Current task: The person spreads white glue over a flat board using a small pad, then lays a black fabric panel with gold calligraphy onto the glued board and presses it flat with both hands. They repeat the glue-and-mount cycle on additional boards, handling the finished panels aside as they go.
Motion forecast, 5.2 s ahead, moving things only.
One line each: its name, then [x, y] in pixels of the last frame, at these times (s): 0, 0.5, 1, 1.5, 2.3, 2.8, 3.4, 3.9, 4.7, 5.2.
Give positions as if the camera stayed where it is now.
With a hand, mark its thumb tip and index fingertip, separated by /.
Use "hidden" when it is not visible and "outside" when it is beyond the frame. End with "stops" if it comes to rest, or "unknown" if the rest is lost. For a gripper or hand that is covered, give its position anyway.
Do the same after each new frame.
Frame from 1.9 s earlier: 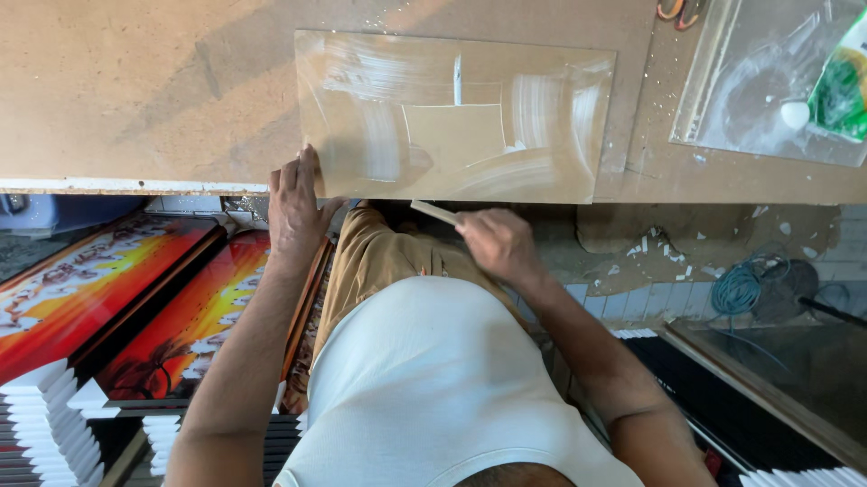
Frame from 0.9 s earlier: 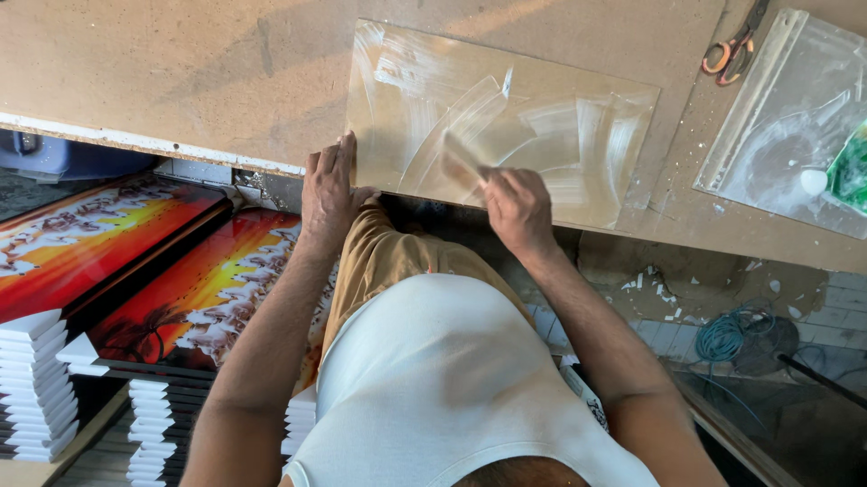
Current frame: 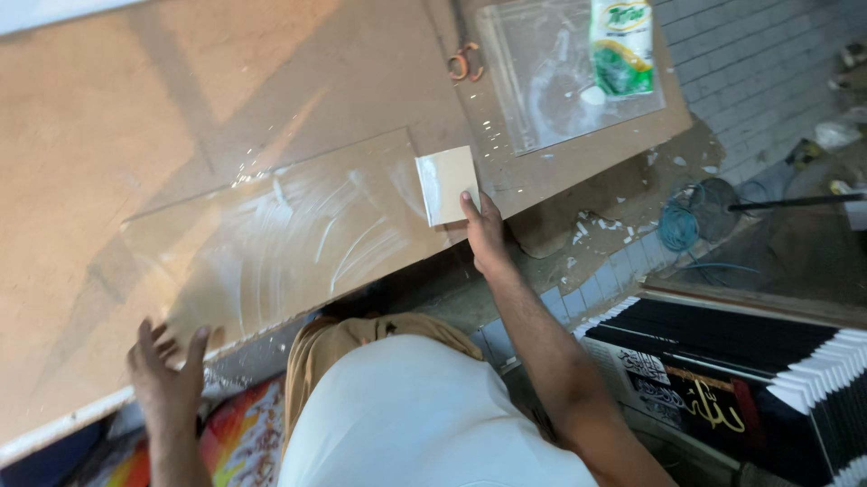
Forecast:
small square glue spreader pad: [448, 185] [506, 145] stops
left hand: [206, 337]/[148, 324] [75, 331]/[56, 322] outside outside outside outside outside outside outside outside
right hand: [468, 184]/[464, 182] [503, 181]/[493, 188] [441, 222]/[435, 216] [434, 231]/[428, 223] [431, 239]/[420, 236] [429, 248]/[415, 243] [424, 247]/[413, 247] [408, 249]/[397, 248] [101, 287]/[105, 273] [70, 388]/outside

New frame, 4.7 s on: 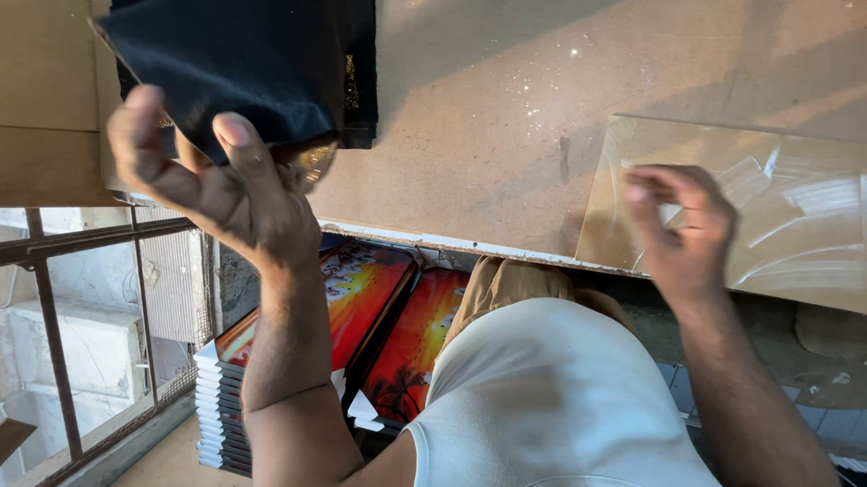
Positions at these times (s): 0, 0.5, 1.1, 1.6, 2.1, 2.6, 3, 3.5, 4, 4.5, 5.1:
black fabric panel with gold calligraphy: [230, 74] [491, 231] [708, 452] [742, 301] [742, 225] [756, 206] [774, 197] [774, 194] [757, 194] [758, 171] [794, 158]
left hand: [236, 128]/[217, 104] [427, 332]/[368, 363] [439, 449]/[418, 444] [521, 216]/[511, 216] [567, 130]/[563, 128] [561, 121]/[556, 113] [558, 114]/[553, 107] [563, 108]/[552, 103] [556, 155]/[544, 151] [532, 145]/[524, 143] [545, 130]/[531, 129]
right hand: [639, 194]/[642, 181] [595, 271]/[625, 216] outside outside outside outside outside outside outside outside outside

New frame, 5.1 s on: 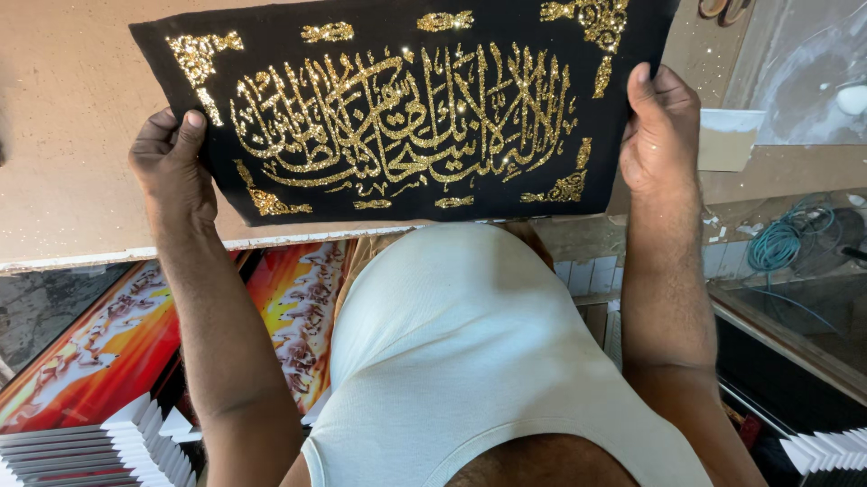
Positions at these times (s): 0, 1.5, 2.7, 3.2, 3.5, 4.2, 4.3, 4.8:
black fabric panel with gold calligraphy: [404, 115] [465, 81] [415, 94] [416, 93] [417, 95] [416, 141] [415, 140] [425, 134]
left hand: [198, 109]/[190, 108] [195, 60]/[224, 46] [317, 136]/[281, 158] [288, 145]/[293, 96] [314, 153]/[290, 106] [349, 237]/[303, 176] [342, 229]/[300, 175] [315, 229]/[286, 197]
right hand: [637, 73]/[624, 67] [687, 13]/[654, 11] [506, 112]/[541, 65] [502, 115]/[543, 64] [501, 118]/[543, 66] [521, 212]/[531, 156] [526, 209]/[529, 156] [513, 214]/[525, 150]

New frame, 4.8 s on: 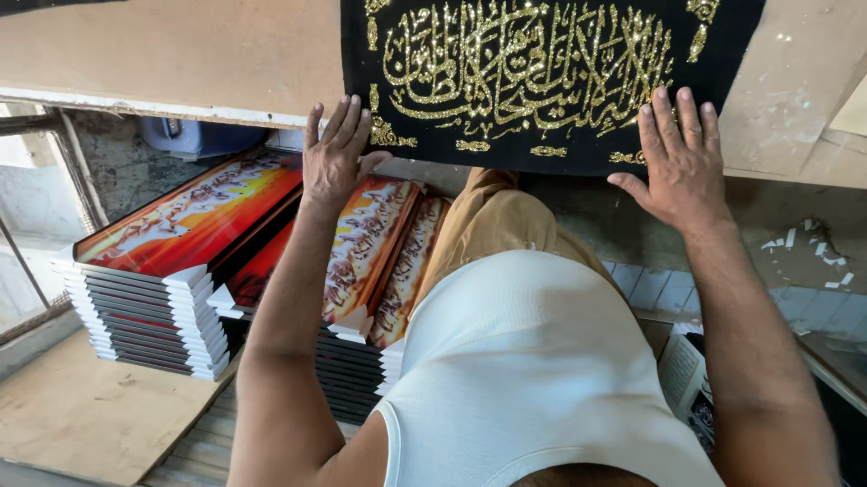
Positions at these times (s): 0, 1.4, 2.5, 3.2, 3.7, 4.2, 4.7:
black fabric panel with gold calligraphy: [531, 65] [531, 47] [536, 63] [524, 97] [408, 39] outside outside
left hand: [386, 153]/[365, 111] [437, 36]/outside [493, 133]/[464, 62] [442, 164]/[372, 135] [395, 97]/[396, 97] outside outside
right hand: [609, 181]/[645, 107] [633, 52]/outside [553, 141]/[604, 66] [618, 190]/[648, 127] [515, 170]/[556, 78] [415, 40]/outside [422, 58]/outside

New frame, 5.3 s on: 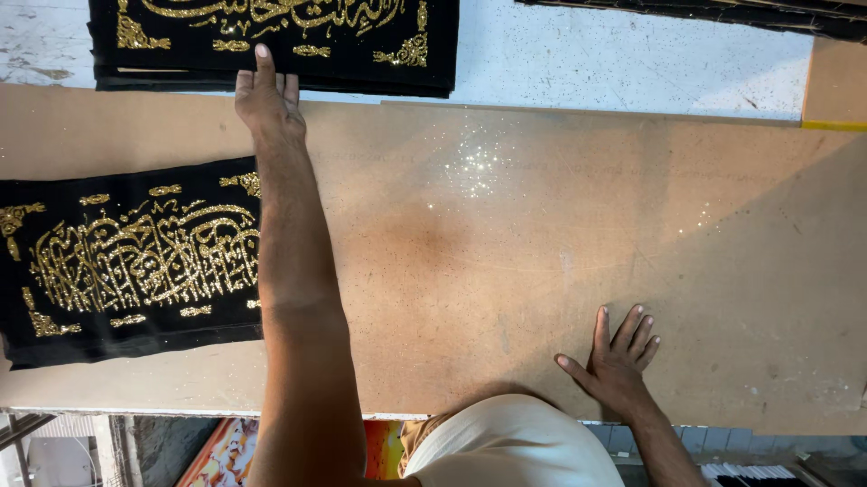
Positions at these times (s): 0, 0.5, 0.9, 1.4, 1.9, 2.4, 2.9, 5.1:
black fabric panel with gold calligraphy: [274, 22] [417, 14] hidden hidden hidden hidden hidden hidden
left hand: [261, 38]/[245, 65] [497, 204]/[485, 204] [635, 366]/[634, 339] [664, 363]/[627, 303] [659, 365]/[619, 299] [658, 360]/[615, 299] outside unknown
right hand: [559, 362]/[609, 308] [584, 369]/[612, 313] outside outside outside outside outside outside

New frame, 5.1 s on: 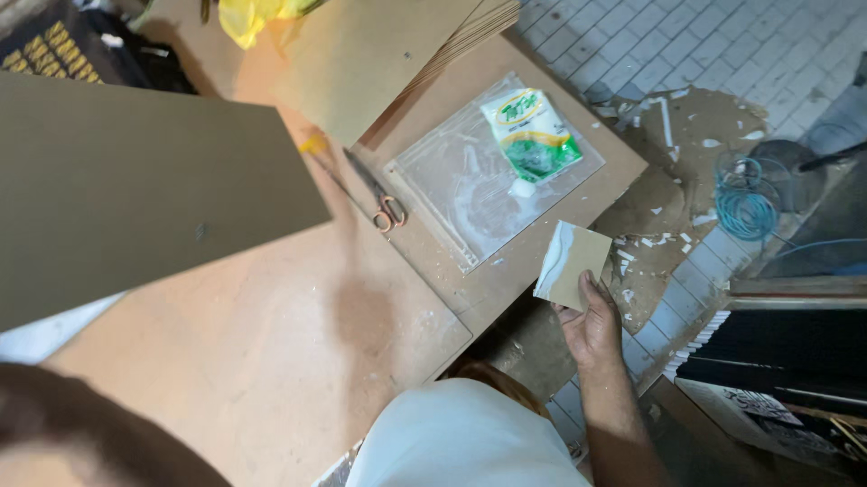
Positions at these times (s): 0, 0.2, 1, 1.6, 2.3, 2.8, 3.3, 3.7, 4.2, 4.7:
small square glue spreader pad: [572, 265] [537, 267] [385, 424] outside outside [388, 470] outside outside outside [457, 441]
tan rectangular board: hidden [76, 370] [284, 415] [323, 413] [324, 420] [276, 420] [295, 418] [295, 415] [295, 414] [335, 424]
right hand: [587, 276]/[581, 262] [553, 274]/[546, 262] [395, 445]/[389, 427] outside outside outside/[396, 474] outside outside outside [466, 457]/[468, 439]

